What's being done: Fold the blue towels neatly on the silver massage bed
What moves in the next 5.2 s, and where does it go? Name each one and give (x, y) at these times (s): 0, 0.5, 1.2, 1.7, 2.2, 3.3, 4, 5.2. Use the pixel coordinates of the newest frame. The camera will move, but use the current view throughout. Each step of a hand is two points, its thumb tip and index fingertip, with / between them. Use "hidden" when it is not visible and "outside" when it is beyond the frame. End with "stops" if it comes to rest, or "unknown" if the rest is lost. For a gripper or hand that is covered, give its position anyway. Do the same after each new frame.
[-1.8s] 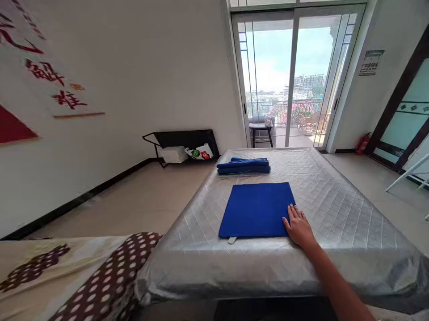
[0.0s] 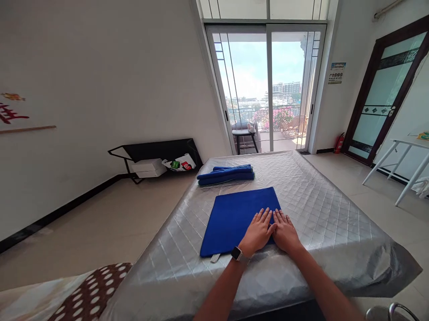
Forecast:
left hand: (274, 222)/(273, 211) (223, 238)/(217, 224) (219, 238)/(211, 226) (274, 203)/(272, 195) (228, 204)/(221, 199) (272, 198)/(269, 190) (226, 200)/(220, 195) (232, 202)/(229, 197)
right hand: (272, 224)/(272, 211) (269, 223)/(272, 210) (264, 200)/(269, 192) (268, 205)/(268, 194) (266, 201)/(270, 193) (264, 198)/(265, 189) stops

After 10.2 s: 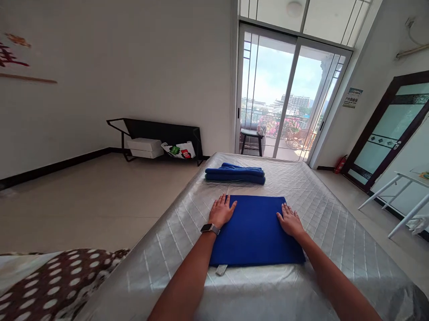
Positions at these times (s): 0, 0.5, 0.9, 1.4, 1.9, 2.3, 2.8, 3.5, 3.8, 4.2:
left hand: (235, 202)/(228, 196) (247, 205)/(241, 196) (275, 220)/(271, 210) (228, 222)/(222, 211) (231, 222)/(222, 211) (261, 224)/(256, 211) (271, 234)/(267, 220) (222, 239)/(222, 225) (220, 236)/(219, 222) (285, 251)/(284, 232)
right hand: (277, 212)/(282, 204) (276, 212)/(281, 204) (276, 213)/(281, 205) (277, 213)/(282, 204) (284, 227)/(287, 215) (282, 229)/(285, 217) (282, 228)/(285, 217) (284, 241)/(287, 228) (284, 246)/(288, 231) (284, 249)/(286, 232)

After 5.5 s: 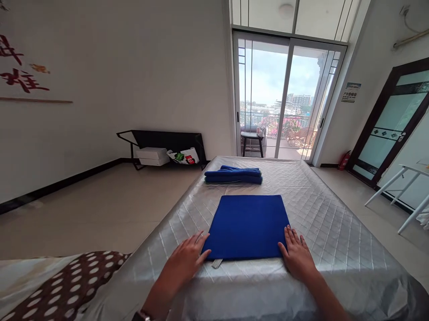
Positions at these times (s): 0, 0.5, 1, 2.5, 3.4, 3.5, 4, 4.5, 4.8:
left hand: (209, 248)/(210, 235) (228, 248)/(226, 252) (225, 251)/(224, 257) (252, 218)/(248, 209) (228, 219)/(221, 209) (228, 216)/(219, 208) (278, 207)/(273, 200) (229, 203)/(222, 198) (232, 204)/(224, 198)
right hand: (279, 242)/(283, 227) (286, 246)/(286, 231) (288, 246)/(286, 231) (275, 220)/(278, 210) (272, 202)/(277, 195) stops

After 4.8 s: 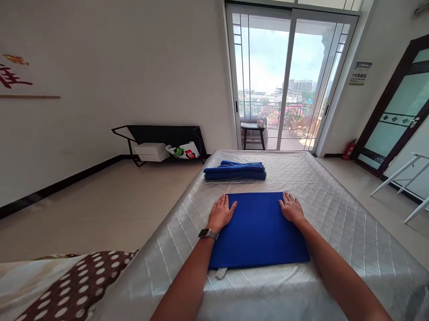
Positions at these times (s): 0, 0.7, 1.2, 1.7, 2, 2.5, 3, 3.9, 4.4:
left hand: (235, 202)/(226, 195) (235, 201)/(227, 195) (272, 219)/(270, 207) (222, 250)/(226, 234) (213, 255)/(215, 254) (219, 265)/(218, 263) (218, 257)/(218, 258) (211, 261)/(217, 255) (205, 259)/(207, 250)
right hand: (280, 200)/(283, 192) (281, 211)/(285, 201) (281, 211)/(285, 201) (281, 211)/(284, 201) (285, 218)/(282, 210) (302, 260)/(296, 257) (300, 256)/(296, 255) (306, 252)/(298, 252) (314, 243)/(304, 240)

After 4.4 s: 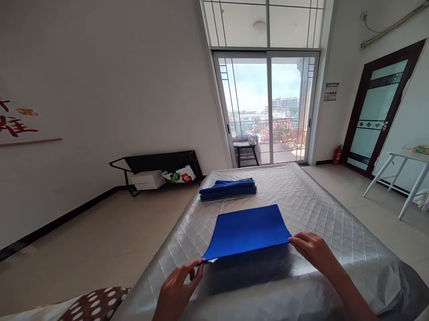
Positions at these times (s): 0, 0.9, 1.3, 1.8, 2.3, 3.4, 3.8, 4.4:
blue towel with white tag: (248, 230) (277, 244) (293, 223) (281, 158) (279, 178) (273, 177) stops
rolled blue towel with green trim: (227, 188) (227, 188) (227, 188) (227, 188) (227, 188) (228, 187) (219, 191) (238, 227)
left hand: (201, 268)/(204, 261) (212, 238)/(217, 237) (248, 196)/(248, 199) (254, 156)/(256, 156) (262, 193)/(266, 195) (234, 225)/(240, 224) (227, 218)/(231, 216) (245, 232)/(248, 230)
right hand: (294, 241)/(286, 240) (359, 218)/(334, 214) (339, 186)/(329, 188) (310, 149)/(304, 148) (306, 188)/(301, 189) (250, 181)/(250, 181) (237, 193)/(234, 191) (261, 250)/(256, 254)

